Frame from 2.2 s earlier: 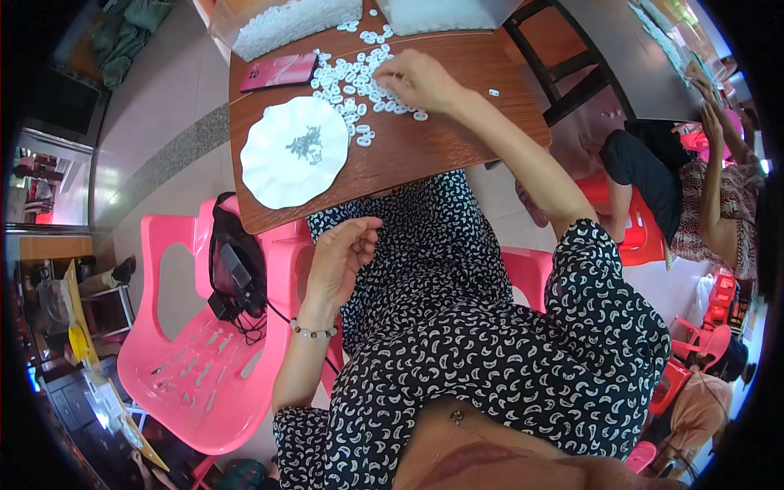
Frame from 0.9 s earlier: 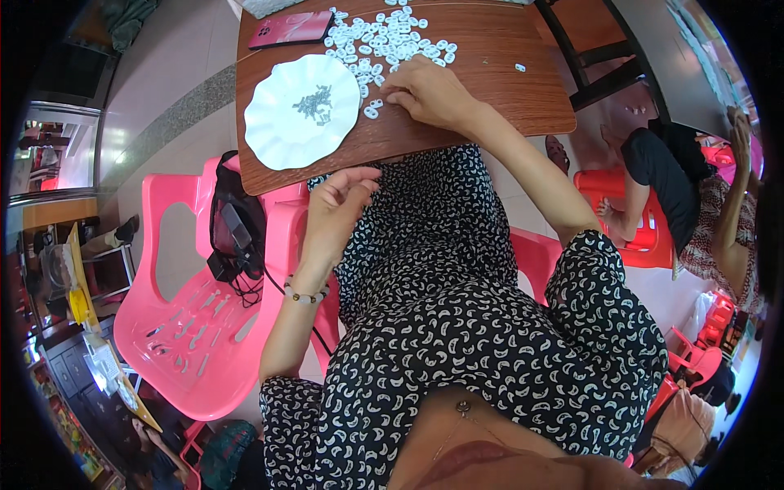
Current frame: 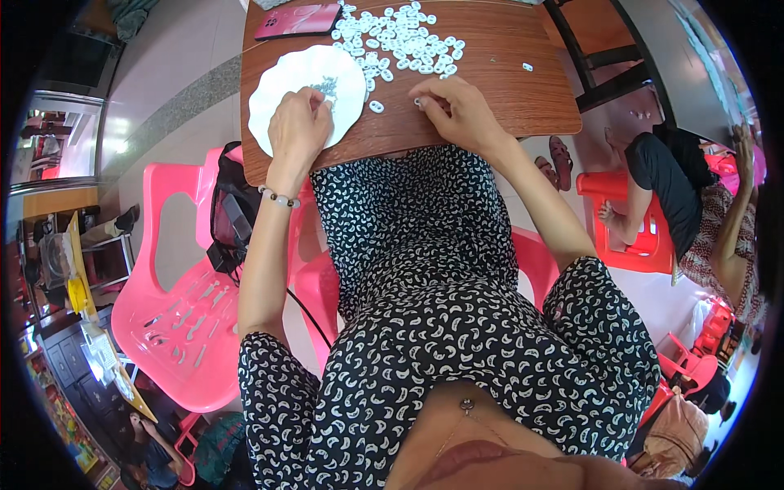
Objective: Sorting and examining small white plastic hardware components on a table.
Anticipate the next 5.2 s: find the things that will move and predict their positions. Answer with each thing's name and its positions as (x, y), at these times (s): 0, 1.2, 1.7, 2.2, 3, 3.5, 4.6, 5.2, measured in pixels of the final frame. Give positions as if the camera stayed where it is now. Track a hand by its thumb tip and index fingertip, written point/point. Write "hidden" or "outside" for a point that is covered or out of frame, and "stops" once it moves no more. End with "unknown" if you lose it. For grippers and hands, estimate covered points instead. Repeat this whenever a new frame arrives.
white oval plastic piece: (419, 102) (339, 112) (360, 120) (383, 129) (400, 143) (397, 134) (407, 137) (409, 137)
small metal pin: hidden hidden hidden (364, 132) hidden hidden (399, 140) (402, 140)
left hand: (324, 106)/(319, 103) (330, 111)/(345, 118) (348, 119)/(359, 125) (354, 132)/(365, 135) (387, 139)/(397, 142) (384, 136)/(394, 136) (392, 140)/(396, 143) (396, 142)/(400, 144)
right hand: (424, 101)/(419, 92) (343, 115)/(337, 104) (366, 119)/(361, 113) (392, 131)/(384, 126) (403, 137)/(400, 134) (404, 135)/(399, 136) (415, 138)/(413, 141) (414, 137)/(416, 140)

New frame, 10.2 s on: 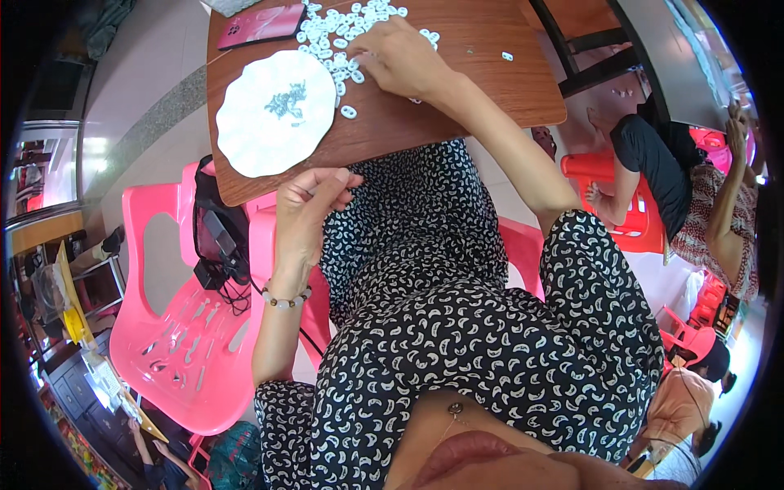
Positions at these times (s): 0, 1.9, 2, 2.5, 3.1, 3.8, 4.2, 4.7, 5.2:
white oval plastic piece: hidden (348, 39) (346, 39) (338, 44) (361, 58) (391, 141) (378, 151) (374, 161) (370, 171)
left hand: (341, 173)/(349, 175) (335, 188)/(345, 187) (335, 189)/(344, 188) unknown
right hand: (361, 56)/(355, 50) (349, 33)/(348, 35) (349, 32)/(345, 34) (348, 46)/(350, 39) (365, 55)/(359, 48) (392, 148)/(373, 141) (386, 153)/(374, 151) (383, 163)/(380, 167) (380, 169)/(381, 177)

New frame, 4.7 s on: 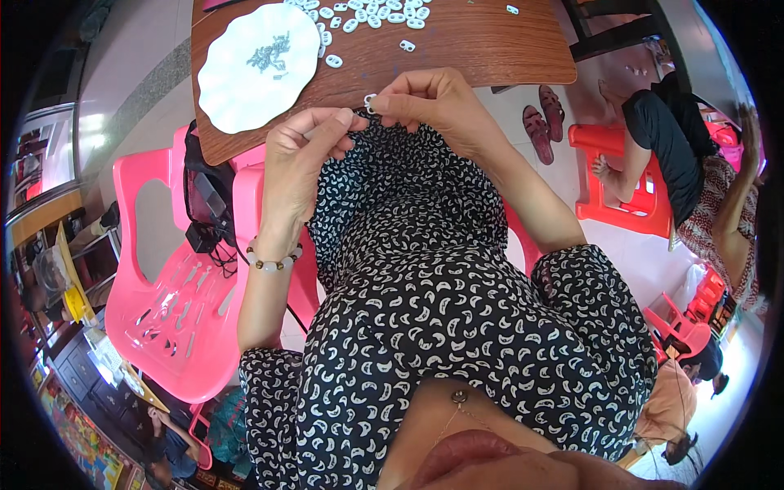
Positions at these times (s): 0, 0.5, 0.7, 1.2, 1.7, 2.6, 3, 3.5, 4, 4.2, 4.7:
white oval plastic piece: (371, 103) (367, 113) (367, 115) (366, 117) (374, 101) (375, 104) (403, 88) (450, 85) (447, 71) (438, 55) (413, 61)
white two-hole plastic housing: (415, 23) (415, 23) (415, 23) (415, 23) (415, 23) (415, 23) (415, 23) (415, 23) (397, 12) (399, 29) (393, 57)
small metal pin: (361, 111) (359, 116) (361, 114) (363, 110) (366, 107) (370, 110) (392, 89) (439, 85) (435, 69) (426, 53) (403, 60)
left hand: (345, 115)/(354, 116) (349, 118)/(359, 121) (351, 119)/(361, 122) (356, 120)/(363, 122) (341, 103)/(362, 114) (358, 103)/(365, 110) (352, 91)/(363, 85) (411, 29)/(396, 17) (387, 10)/(381, 17) (381, 23)/(389, 36) (375, 48)/(389, 63)
right hand: (381, 104)/(378, 110) (377, 111)/(379, 120) (376, 114)/(379, 122) (377, 117)/(380, 122) (382, 102)/(382, 109) (384, 106)/(386, 112) (411, 90)/(410, 98) (458, 89)/(453, 97) (453, 73)/(450, 84) (444, 58)/(441, 70) (420, 62)/(421, 72)

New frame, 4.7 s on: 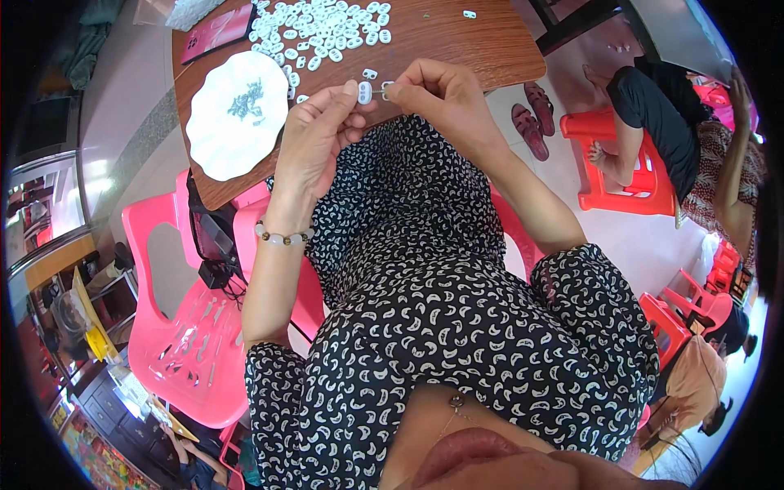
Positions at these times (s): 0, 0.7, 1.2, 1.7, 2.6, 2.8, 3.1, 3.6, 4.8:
white oval plastic piece: (387, 91) (385, 102) (396, 127) (398, 111) (399, 116) (397, 115) (394, 110) (399, 111) (411, 123)
white two-hole plastic housing: (364, 93) (371, 104) (385, 125) (385, 112) (387, 115) (385, 114) (382, 109) (386, 110) (400, 121)
left hand: (350, 84)/(367, 96) (361, 96)/(377, 102) (380, 113)/(387, 123) (377, 111)/(387, 110) (380, 115)/(387, 109) (379, 113)/(387, 107) (377, 109)/(385, 103) (378, 109)/(387, 105) (384, 118)/(399, 124)
right hand: (394, 91)/(397, 100) (386, 108)/(394, 113) (396, 131)/(407, 136) (398, 119)/(403, 123) (403, 113)/(407, 119) (400, 114)/(403, 119) (402, 108)/(398, 115) (410, 107)/(401, 109) (412, 132)/(387, 108)

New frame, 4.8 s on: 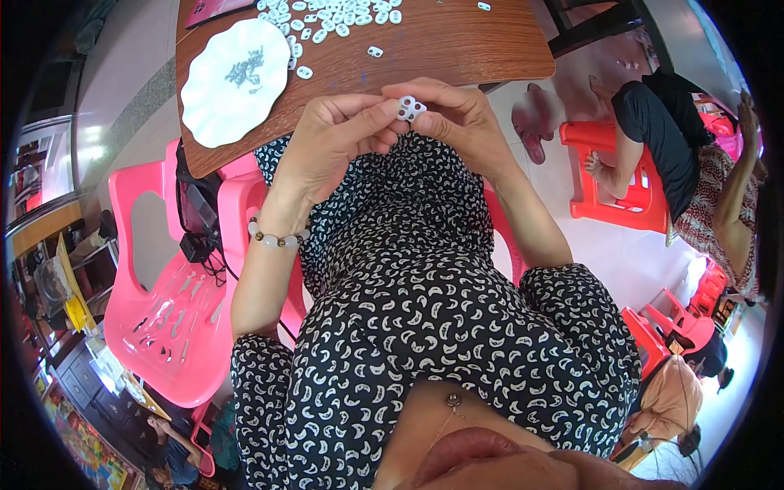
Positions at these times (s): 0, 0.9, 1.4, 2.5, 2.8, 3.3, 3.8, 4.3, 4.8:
white oval plastic piece: (416, 111) (415, 122) (419, 128) (392, 86) (393, 81) (397, 60) hidden hidden hidden
white two-hole plastic housing: (407, 108) (408, 118) (413, 123) (384, 84) (385, 79) (391, 58) hidden hidden hidden
left hand: (388, 103)/(403, 112) (393, 114)/(403, 127) (395, 122)/(407, 133) (365, 81)/(384, 91) (368, 79)/(384, 88) (366, 81)/(387, 87) (315, 133)/(334, 131) (317, 135)/(336, 135) (320, 137)/(339, 136)
right hand: (417, 121)/(392, 94) (409, 133)/(382, 102) (408, 142)/(388, 112) (393, 89)/(368, 67) (391, 83)/(368, 67) (402, 54)/(382, 50) outside outside (324, 28)/(323, 23)

